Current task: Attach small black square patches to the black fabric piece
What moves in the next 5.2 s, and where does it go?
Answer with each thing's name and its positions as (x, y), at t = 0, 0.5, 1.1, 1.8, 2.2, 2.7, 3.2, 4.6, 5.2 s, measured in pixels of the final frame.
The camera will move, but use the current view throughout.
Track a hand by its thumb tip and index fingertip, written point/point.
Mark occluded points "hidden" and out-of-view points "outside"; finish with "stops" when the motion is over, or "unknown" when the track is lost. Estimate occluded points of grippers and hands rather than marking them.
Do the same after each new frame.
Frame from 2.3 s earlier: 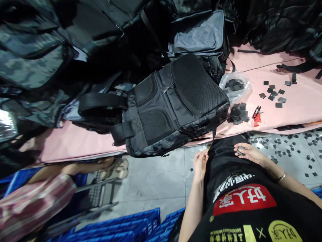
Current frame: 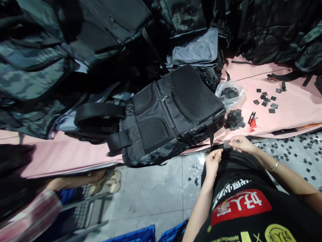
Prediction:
small stack of black square patches: (228, 145) (238, 132) (232, 155) (230, 150) (230, 148) (251, 148) (244, 150) (251, 142) (251, 141)
left hand: (221, 151)/(222, 152) (221, 153)/(223, 155) (226, 151)/(226, 154) (212, 157)/(213, 154) (225, 148)/(225, 149) (233, 124)/(232, 127) (240, 145)/(238, 146) (247, 141)/(244, 140) (241, 129)/(237, 133)
right hand: (229, 142)/(232, 143) (236, 128)/(234, 129) (229, 148)/(225, 150) (227, 149)/(231, 155) (231, 150)/(234, 154) (248, 141)/(245, 146) (243, 144)/(239, 149) (249, 140)/(250, 147) (251, 143)/(246, 143)

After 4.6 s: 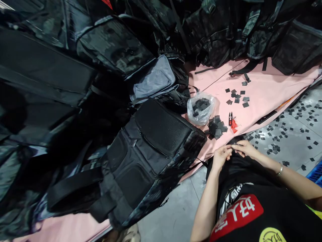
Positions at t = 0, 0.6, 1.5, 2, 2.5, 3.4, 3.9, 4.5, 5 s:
small stack of black square patches: (235, 147) (233, 147) (227, 146) (223, 125) (222, 128) (219, 133) (234, 114) (217, 133) (221, 148)
left hand: (230, 149)/(229, 147) (220, 139)/(220, 143) (224, 154)/(223, 156) unknown
right hand: (232, 146)/(236, 152) (233, 150)/(230, 150) (222, 147)/(226, 148) (221, 127)/(221, 122) (220, 130)/(219, 128) (216, 136)/(217, 134) (234, 116)/(234, 113) (212, 129)/(213, 133) (219, 148)/(225, 154)

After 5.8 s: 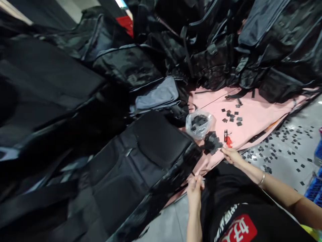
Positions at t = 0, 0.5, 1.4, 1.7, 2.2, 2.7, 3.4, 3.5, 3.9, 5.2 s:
small stack of black square patches: (226, 155) (226, 159) (220, 173) (223, 168) (219, 147) (224, 157) (221, 152) (223, 153) (219, 165) (218, 180)
left hand: (200, 177)/(201, 181) (189, 240)/(189, 237) unknown
right hand: (221, 149)/(227, 157) (217, 149)/(224, 158) (220, 175)/(225, 176) (221, 168)/(226, 171) (216, 141)/(215, 148) (219, 153)/(220, 156) (220, 149)/(218, 147) (222, 152)/(219, 149) (215, 163)/(215, 164) (216, 175)/(215, 174)

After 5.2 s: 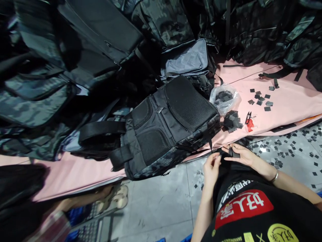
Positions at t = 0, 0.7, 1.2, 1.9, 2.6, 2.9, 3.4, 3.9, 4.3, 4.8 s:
small stack of black square patches: (234, 153) (244, 158) (236, 161) (233, 155) (235, 140) (239, 129) (243, 130) (239, 148) (235, 156) (228, 155)
left hand: (219, 159)/(218, 155) (227, 152)/(226, 159) (231, 155)/(230, 155) (233, 155)/(232, 157) (211, 156)/(212, 156) (194, 187)/(191, 184) (195, 183)/(198, 187) (196, 188)/(196, 187) (205, 176)/(206, 178) (228, 158)/(222, 152)
right hand: (233, 148)/(232, 147) (237, 151)/(232, 148) (232, 154)/(234, 155) (231, 148)/(232, 149) (234, 142)/(238, 144) (234, 128)/(238, 130) (239, 128)/(239, 126) (235, 144)/(236, 149) (230, 149)/(232, 156) (229, 153)/(224, 149)

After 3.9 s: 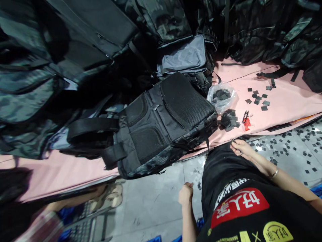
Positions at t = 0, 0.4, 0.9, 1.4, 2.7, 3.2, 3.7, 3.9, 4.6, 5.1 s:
small stack of black square patches: (235, 147) (231, 155) (225, 154) hidden (234, 136) (235, 136) (229, 148) (226, 150) (227, 149) (232, 134)
left hand: (192, 186)/(192, 185) (201, 174)/(202, 177) (224, 157)/(218, 150) (220, 153)/(221, 157) (216, 152)/(219, 160) (216, 156)/(217, 154) (221, 151)/(222, 148) (221, 151)/(222, 151) (223, 150)/(224, 153) (217, 152)/(217, 156)
right hand: (231, 143)/(232, 148) (226, 147)/(228, 155) (225, 152)/(221, 148) unknown

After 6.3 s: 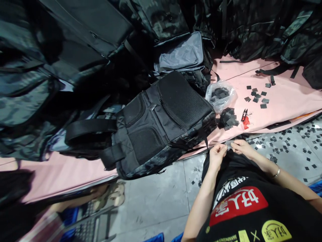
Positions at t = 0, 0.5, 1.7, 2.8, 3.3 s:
small stack of black square patches: (229, 145) (234, 139) (236, 136) (234, 142) (232, 120)
left hand: (227, 146)/(226, 149) (231, 140)/(229, 143) (226, 146)/(221, 147) unknown
right hand: (230, 145)/(235, 151) (238, 139)/(238, 145) (233, 132)/(227, 134) (231, 141)/(234, 147) (228, 117)/(229, 124)

